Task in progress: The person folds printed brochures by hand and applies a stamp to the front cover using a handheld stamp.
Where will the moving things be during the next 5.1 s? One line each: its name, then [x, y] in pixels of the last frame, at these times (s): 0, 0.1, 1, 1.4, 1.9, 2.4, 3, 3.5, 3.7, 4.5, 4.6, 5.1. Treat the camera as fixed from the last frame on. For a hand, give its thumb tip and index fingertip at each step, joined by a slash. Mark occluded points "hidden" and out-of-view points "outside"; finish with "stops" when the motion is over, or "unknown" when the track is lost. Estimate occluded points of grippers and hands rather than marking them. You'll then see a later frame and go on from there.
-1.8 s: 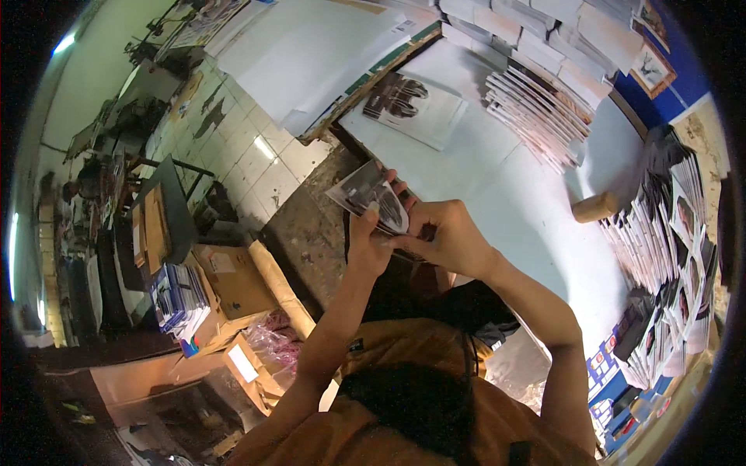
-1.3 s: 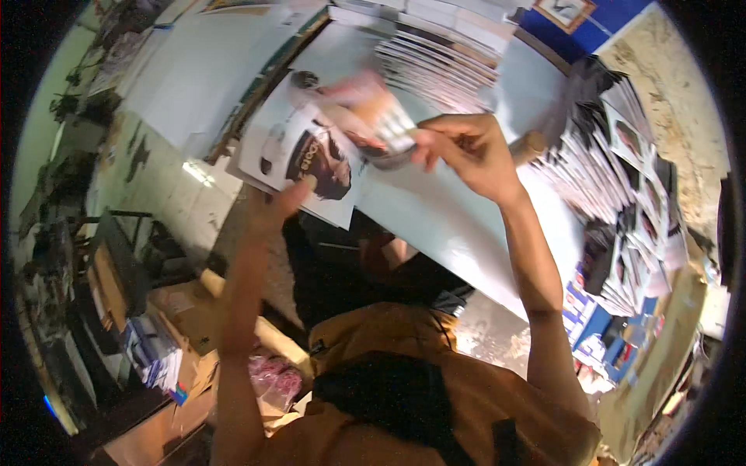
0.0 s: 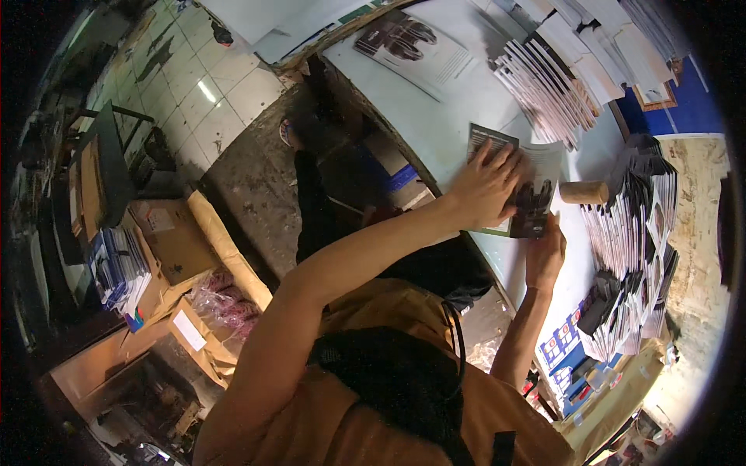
printed brochure: [519, 186] [525, 179] [511, 160] [512, 161] [494, 166] [494, 158] [492, 159] [501, 149] [500, 151] [490, 162] [492, 166] [489, 160]
left hand: [516, 207]/[524, 156] [517, 204]/[529, 150] [507, 174]/[498, 127] [498, 157]/[498, 122] [478, 153]/[475, 118] [476, 162]/[481, 131] [468, 173]/[470, 141] [483, 165]/[485, 134] [484, 162]/[484, 134] [473, 165]/[479, 139] [475, 168]/[482, 142] [473, 165]/[478, 137]
right hand: [560, 216]/[544, 201] [549, 209]/[542, 194] [515, 184]/[535, 160] [513, 184]/[534, 160] [502, 186]/[530, 161] [493, 181]/[521, 155] [490, 183]/[504, 156] [484, 177]/[514, 150] stops

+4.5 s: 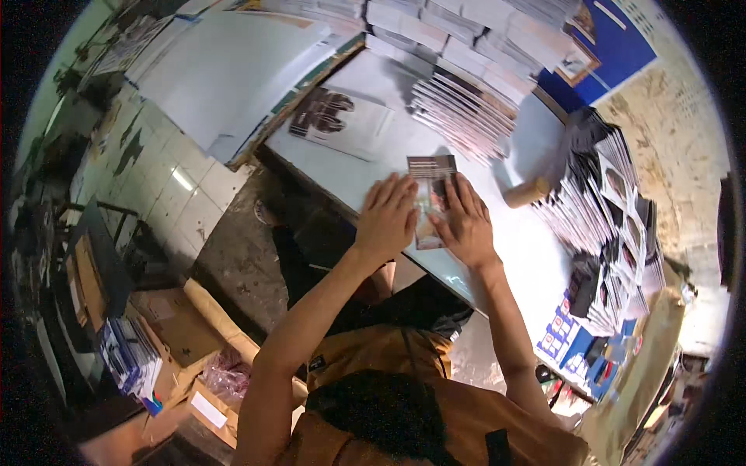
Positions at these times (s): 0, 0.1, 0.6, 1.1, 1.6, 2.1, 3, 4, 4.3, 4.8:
brown cylindrical stamp: [527, 192] [527, 192] [527, 192] [527, 192] [527, 192] hidden hidden hidden [453, 226] [552, 269]
printed brochure: [429, 200] [430, 203] [423, 200] [423, 202] [425, 204] [426, 201] hidden [436, 165] [431, 199] [410, 227]
left hand: [414, 208]/[413, 184] [416, 210]/[416, 186] [413, 209]/[411, 182] [414, 210]/[411, 183] [417, 218]/[415, 186] [416, 218]/[410, 184] [434, 202]/[427, 175] [464, 206]/[460, 187] [439, 192]/[433, 178] [419, 210]/[435, 189]
right hand: [435, 215]/[450, 177] [437, 218]/[453, 180] [432, 216]/[449, 179] [432, 217]/[449, 179] [433, 217]/[447, 182] [435, 217]/[436, 191] [468, 153]/[452, 152] unknown

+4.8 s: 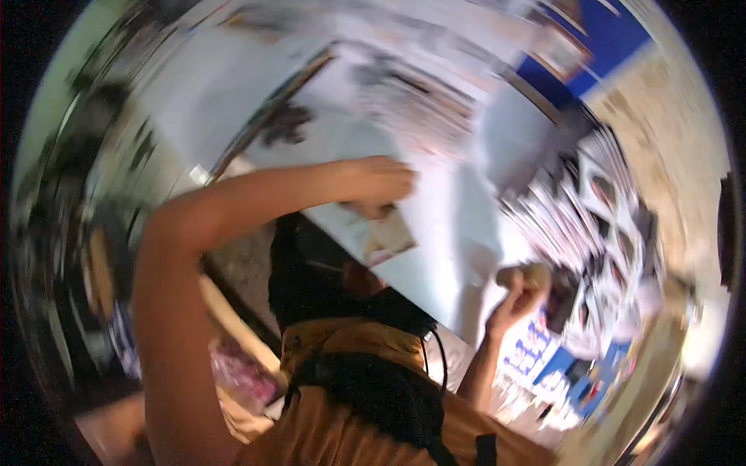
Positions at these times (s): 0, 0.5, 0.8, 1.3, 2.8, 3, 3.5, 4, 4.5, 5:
brown cylindrical stamp: [522, 277] [501, 271] [499, 273] [545, 270] stops
printed brochure: [382, 227] [618, 149] [596, 188] stops
printed brochure: [301, 130] [301, 130] [301, 130] [301, 130] [322, 212] [281, 252] [301, 247] [415, 247] [442, 228] [408, 224]
left hand: [376, 214]/[394, 192] [581, 133]/[614, 138] [563, 244]/[585, 240] [270, 320]/[275, 319] [285, 249]/[273, 226] [282, 253]/[278, 218] [291, 249]/[308, 193] [384, 310]/[421, 259] [438, 257]/[444, 223] [389, 226]/[388, 194]
right hand: [511, 273]/[531, 261] [482, 268]/[505, 258] [478, 270]/[509, 257] [527, 267]/[546, 266] [335, 227]/[331, 218] [299, 276]/[298, 267] [329, 265]/[330, 258] [463, 240]/[465, 232] [481, 233]/[476, 221] [420, 239]/[434, 208]

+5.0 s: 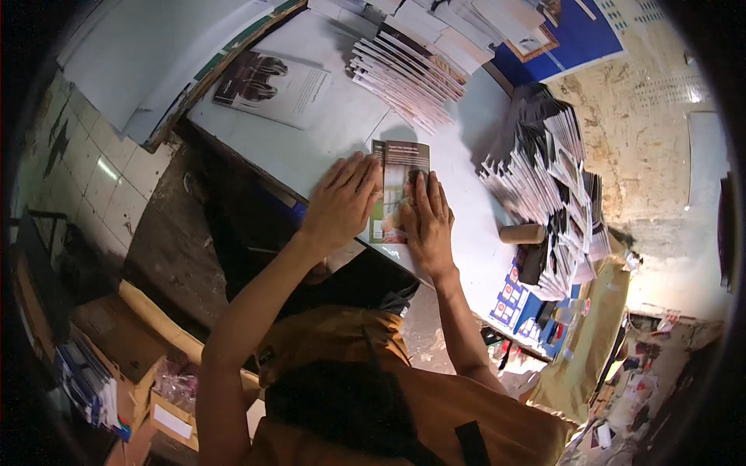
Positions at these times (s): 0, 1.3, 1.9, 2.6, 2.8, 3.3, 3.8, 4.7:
brown cylindrical stamp: [522, 234] [522, 234] [523, 230] [413, 189] [425, 251] [495, 268] [480, 265] hidden
printed brochure: [396, 190] [394, 190] [399, 191] [394, 195] [399, 192] [400, 196] [564, 149] hidden
left hand: [377, 192]/[376, 157] [380, 202]/[379, 164] [373, 201]/[377, 164] [370, 204]/[374, 167] [380, 200]/[389, 159] [386, 177]/[405, 160] [549, 177]/[558, 168] [217, 302]/[221, 295]

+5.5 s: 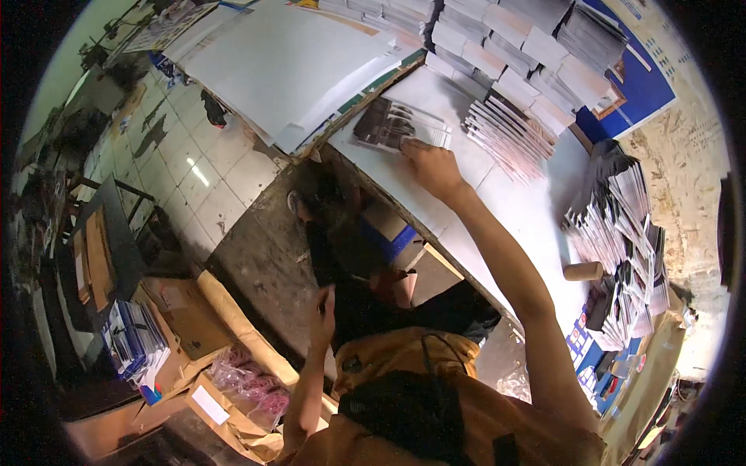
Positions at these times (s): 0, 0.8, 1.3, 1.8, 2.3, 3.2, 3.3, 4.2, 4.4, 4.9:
printed brochure: [400, 128] [484, 131] [404, 220] [472, 207] [525, 250] [509, 226] [500, 225] [493, 219] stops
printed brochure: hidden [376, 155] [405, 121] stops
left hand: [329, 291]/[331, 286] [374, 161]/[364, 155] [421, 232]/[415, 205] [478, 212]/[484, 179] [480, 277]/[545, 236] [502, 245]/[506, 206] [482, 226]/[485, 191] [476, 227]/[484, 201] stops
right hand: [403, 156]/[407, 146] [499, 145]/[503, 151] [410, 255]/[420, 249] [460, 253]/[479, 237] [562, 233]/[551, 222] [516, 240]/[530, 221] [510, 240]/[526, 218] [491, 233]/[515, 212] stops

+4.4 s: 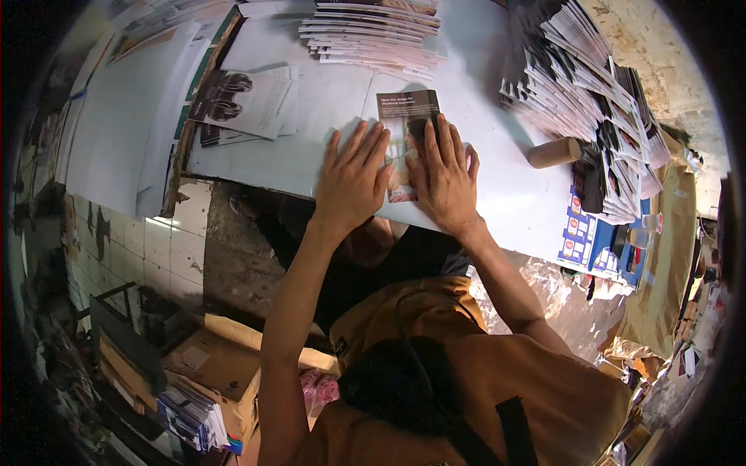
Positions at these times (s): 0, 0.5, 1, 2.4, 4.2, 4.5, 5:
brown cylindrical stamp: [554, 153] [554, 153] [554, 153] [434, 133] [563, 204] stops
left hand: [389, 163]/[385, 128] [391, 166]/[386, 133] [389, 167]/[389, 132] [382, 168]/[386, 133] outside outside [278, 322]/[286, 314]
right hand: [412, 159]/[432, 120] [414, 158]/[432, 122] [413, 160]/[431, 124] [443, 144]/[426, 117] [586, 227]/[613, 214] [460, 177]/[503, 107] [249, 121]/[255, 93]

